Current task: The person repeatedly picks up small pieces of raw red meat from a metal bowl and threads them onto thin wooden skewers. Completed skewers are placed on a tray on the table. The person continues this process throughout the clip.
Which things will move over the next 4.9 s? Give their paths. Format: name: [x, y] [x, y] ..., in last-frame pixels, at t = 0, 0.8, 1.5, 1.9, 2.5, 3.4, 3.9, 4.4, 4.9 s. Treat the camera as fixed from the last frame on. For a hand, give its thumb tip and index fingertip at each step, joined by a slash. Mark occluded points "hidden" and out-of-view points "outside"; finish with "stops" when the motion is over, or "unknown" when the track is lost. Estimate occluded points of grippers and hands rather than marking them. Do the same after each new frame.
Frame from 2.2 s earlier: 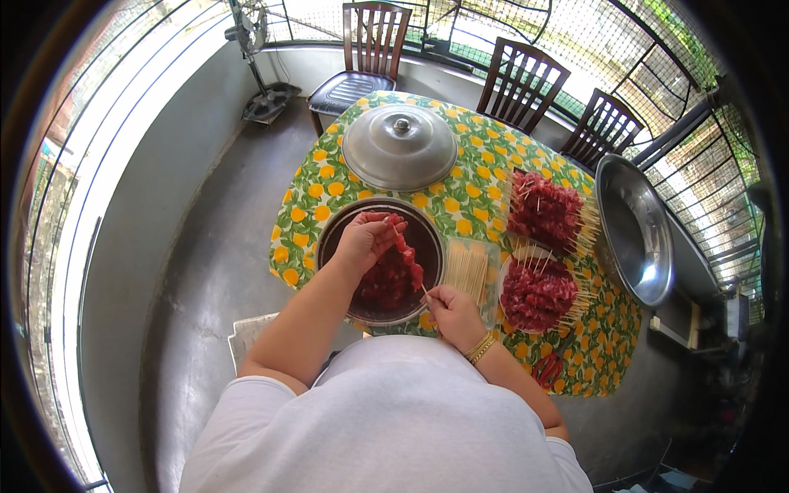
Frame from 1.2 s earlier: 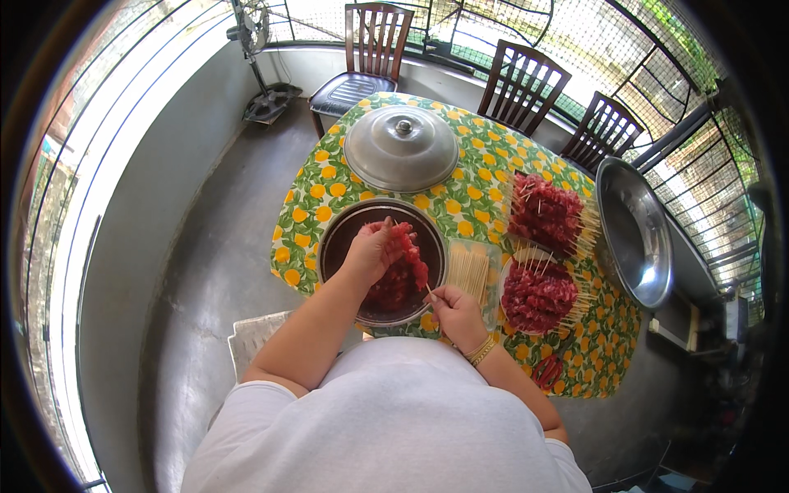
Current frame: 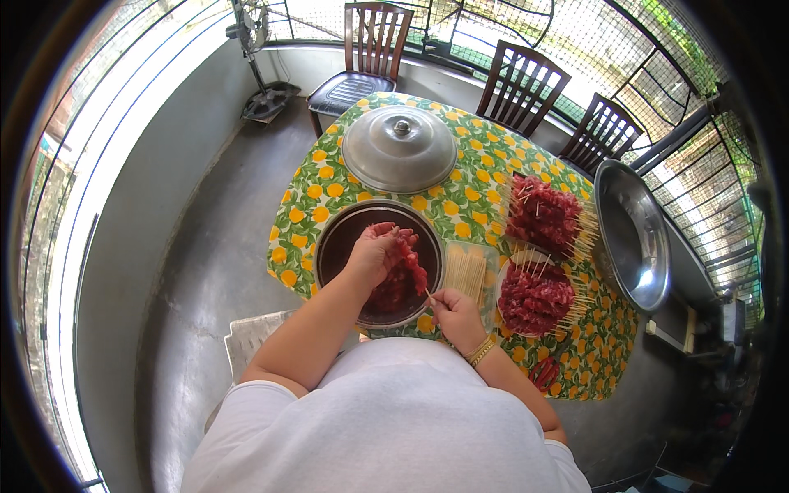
wooden skewer with meat: [414, 269] [411, 266] [414, 262] [415, 259] [414, 265] [428, 248] stops
piece of raw red meat: [402, 239] [389, 227] [395, 220] [389, 216] [405, 233] [416, 220] [424, 223] [412, 228] [417, 228]
left hand: [396, 226]/[392, 224] [381, 216]/[383, 211] [388, 210]/[391, 211] [391, 214]/[393, 210] [394, 212]/[406, 218] [409, 243]/[413, 232] [383, 262]/[386, 258] [370, 259]/[376, 251] [365, 246]/[370, 239]
right hand: [433, 301]/[429, 304] [434, 303]/[430, 306] [438, 302]/[433, 302] [437, 300]/[431, 301] [433, 298]/[424, 304] [441, 293]/[439, 296] stops

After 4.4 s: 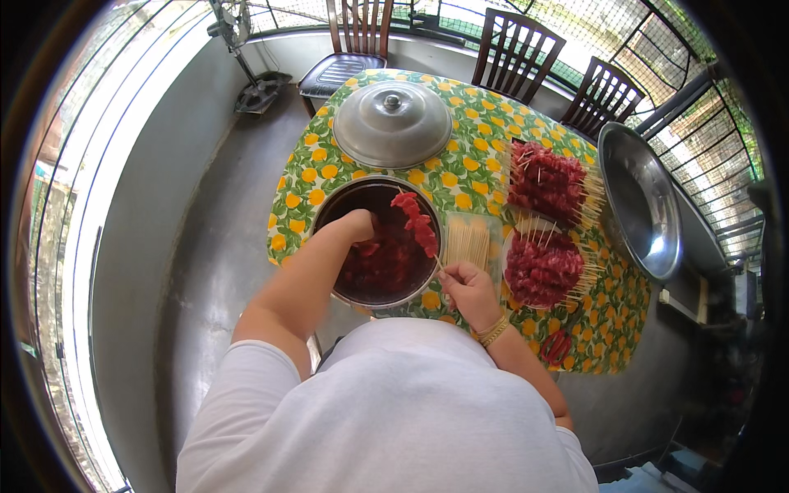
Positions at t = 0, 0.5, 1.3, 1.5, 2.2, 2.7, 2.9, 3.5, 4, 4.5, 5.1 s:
wooden skewer with meat: [422, 228] [426, 228] [429, 226] [428, 225] [430, 225] [431, 227] [430, 229] [421, 240] [419, 243] [407, 248] [411, 245]
piece of raw red meat: [406, 202] [411, 202] [417, 200] [416, 200] [418, 201] [419, 203] [419, 207] [405, 219] [402, 222] [392, 233] hidden
piece of raw red meat: hidden hidden hidden hidden hidden [384, 219] [378, 230] [370, 240] [364, 251] [377, 213] [378, 208]
left hand: [370, 237]/[376, 230] [364, 225]/[368, 218] [353, 241]/[355, 238] [358, 265]/[360, 263] [361, 265]/[361, 255] [386, 236]/[391, 219] [383, 240]/[384, 225] [380, 234]/[375, 229] [373, 233]/[373, 246] [374, 215]/[383, 209] [376, 198]/[384, 203]
right hand: [442, 273]/[440, 277] [445, 274]/[443, 276] [448, 272]/[447, 276] [449, 272]/[448, 275] [449, 273]/[448, 276] [451, 275]/[449, 278] [451, 278]/[451, 281] [445, 282]/[446, 284] [445, 285]/[446, 287] [438, 290]/[440, 294] [441, 287]/[443, 288]

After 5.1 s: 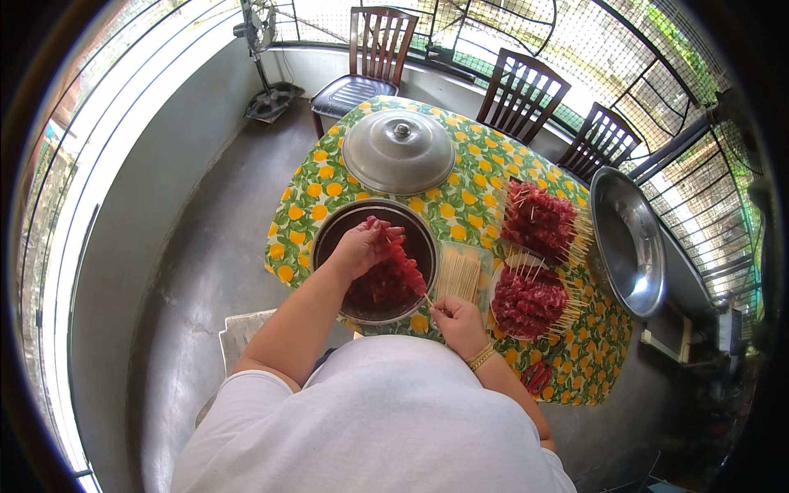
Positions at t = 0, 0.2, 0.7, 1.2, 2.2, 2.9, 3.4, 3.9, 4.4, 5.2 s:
wooden skewer with meat: [406, 269] [408, 268] [409, 268] [408, 262] [402, 258] [554, 287] [549, 288] hidden hidden hidden
wooden skewer: hidden hidden hidden hidden hidden hidden hidden [466, 276] [426, 269] [400, 264]
left hand: [379, 220]/[386, 226] [384, 219]/[392, 222] [390, 224]/[397, 225] [383, 214]/[393, 213] [401, 229]/[404, 228] [357, 255]/[355, 247] [376, 268]/[378, 258] [370, 261]/[376, 254] [381, 248]/[385, 241] [377, 226]/[377, 223]
right hand: [432, 310]/[434, 311] [433, 311]/[435, 313] [434, 309]/[436, 311] [432, 306]/[433, 310] [423, 302]/[424, 303] [590, 294]/[591, 293] [457, 294]/[459, 299] [465, 279]/[467, 281] [439, 294]/[433, 293] [419, 294]/[419, 295]

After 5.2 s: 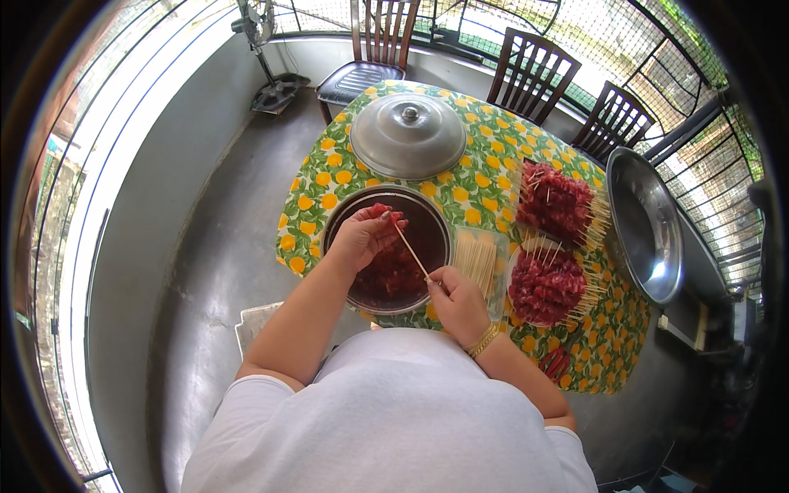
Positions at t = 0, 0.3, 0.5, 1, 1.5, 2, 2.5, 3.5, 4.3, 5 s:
left hand: [387, 214]/[387, 210] [393, 211]/[388, 211] [394, 210]/[389, 209] [395, 211]/[395, 211] [397, 210]/[401, 216] [397, 214]/[402, 220] [382, 201]/[401, 209] [398, 207]/[407, 217] [384, 199]/[394, 204] [377, 200]/[389, 203]
right hand: [432, 282]/[433, 283] [435, 282]/[435, 282] [437, 284]/[437, 282] [436, 284]/[436, 282] [434, 284]/[435, 281] [428, 285]/[427, 281] [427, 279]/[421, 281] [421, 279]/[418, 281] [419, 277]/[423, 273] [415, 269]/[417, 268]

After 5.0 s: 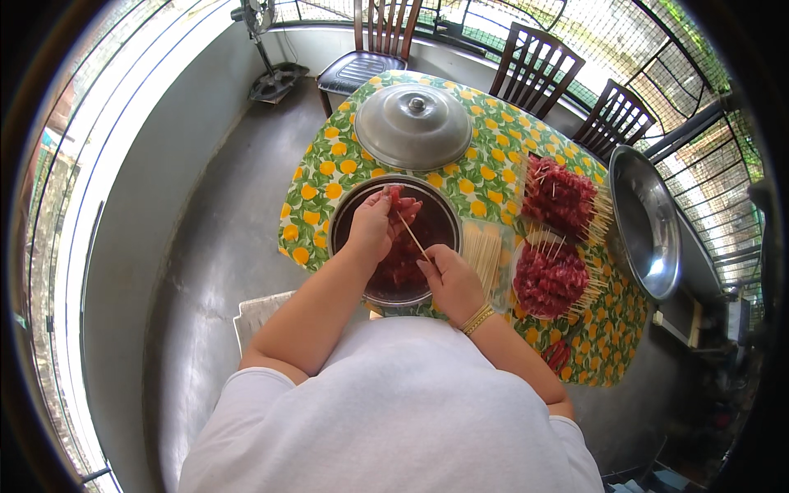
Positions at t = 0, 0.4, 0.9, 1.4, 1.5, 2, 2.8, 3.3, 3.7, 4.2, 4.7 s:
wooden skewer: [412, 234] [413, 235] [408, 222] [441, 221] [442, 223] [431, 230] [437, 232] [423, 240] stops
piece of raw red meat: [398, 201] [405, 210] [406, 207] [441, 224] [441, 226] [432, 235] [438, 237] [428, 247] [426, 248] [425, 246] [425, 241]
piece of raw red meat: hidden hidden hidden hidden hidden [386, 245] [395, 213] [386, 201] [392, 196] [396, 198] [404, 199]
left hand: [387, 190]/[399, 193] [393, 196]/[406, 205] [398, 191]/[409, 200] [424, 230]/[425, 226] [417, 250]/[422, 247] [378, 255]/[388, 240] [396, 208]/[407, 203] [390, 199]/[399, 199] [396, 195]/[403, 200] [397, 192]/[404, 199] [394, 184]/[408, 193]
right hand: [427, 260]/[428, 260] [426, 261]/[422, 263] [426, 257]/[424, 257] [455, 258]/[451, 259] [456, 262]/[452, 262] [450, 270]/[447, 270] [454, 273]/[450, 272] [451, 279]/[449, 273] stops

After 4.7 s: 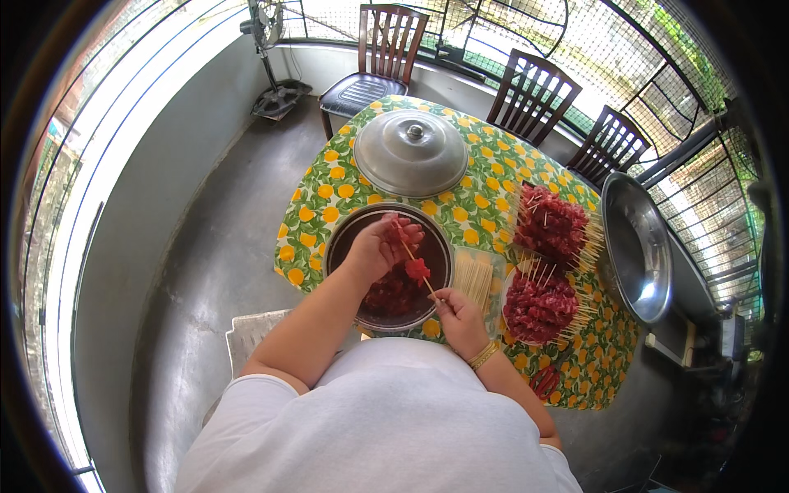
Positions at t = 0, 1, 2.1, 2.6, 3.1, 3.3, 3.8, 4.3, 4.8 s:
wooden skewer: [415, 264] [414, 261] [412, 263] [411, 262] [412, 258] [412, 257] [437, 252] [437, 258] [422, 262]
piece of raw red meat: [418, 269] [418, 271] [412, 265] [411, 265] [422, 263] [427, 262] [438, 260] [440, 270] [425, 272]
piece of raw red meat: [398, 227] [398, 220] [404, 231] [404, 231] [406, 237] [406, 241] [431, 240] [434, 248] [418, 252]
left hand: [390, 212]/[403, 221] [392, 209]/[401, 212] [391, 207]/[403, 212] [388, 204]/[400, 214] [395, 209]/[407, 224] [390, 203]/[400, 221] [421, 215]/[424, 224] [395, 285]/[403, 283] [384, 228]/[384, 226]
right hand: [438, 302]/[433, 299] [438, 303]/[435, 299] [428, 300]/[424, 296] [426, 300]/[424, 297] [423, 292]/[423, 290] [422, 291]/[425, 292] [449, 290]/[442, 294] [452, 297]/[447, 301] [440, 300]/[439, 303]

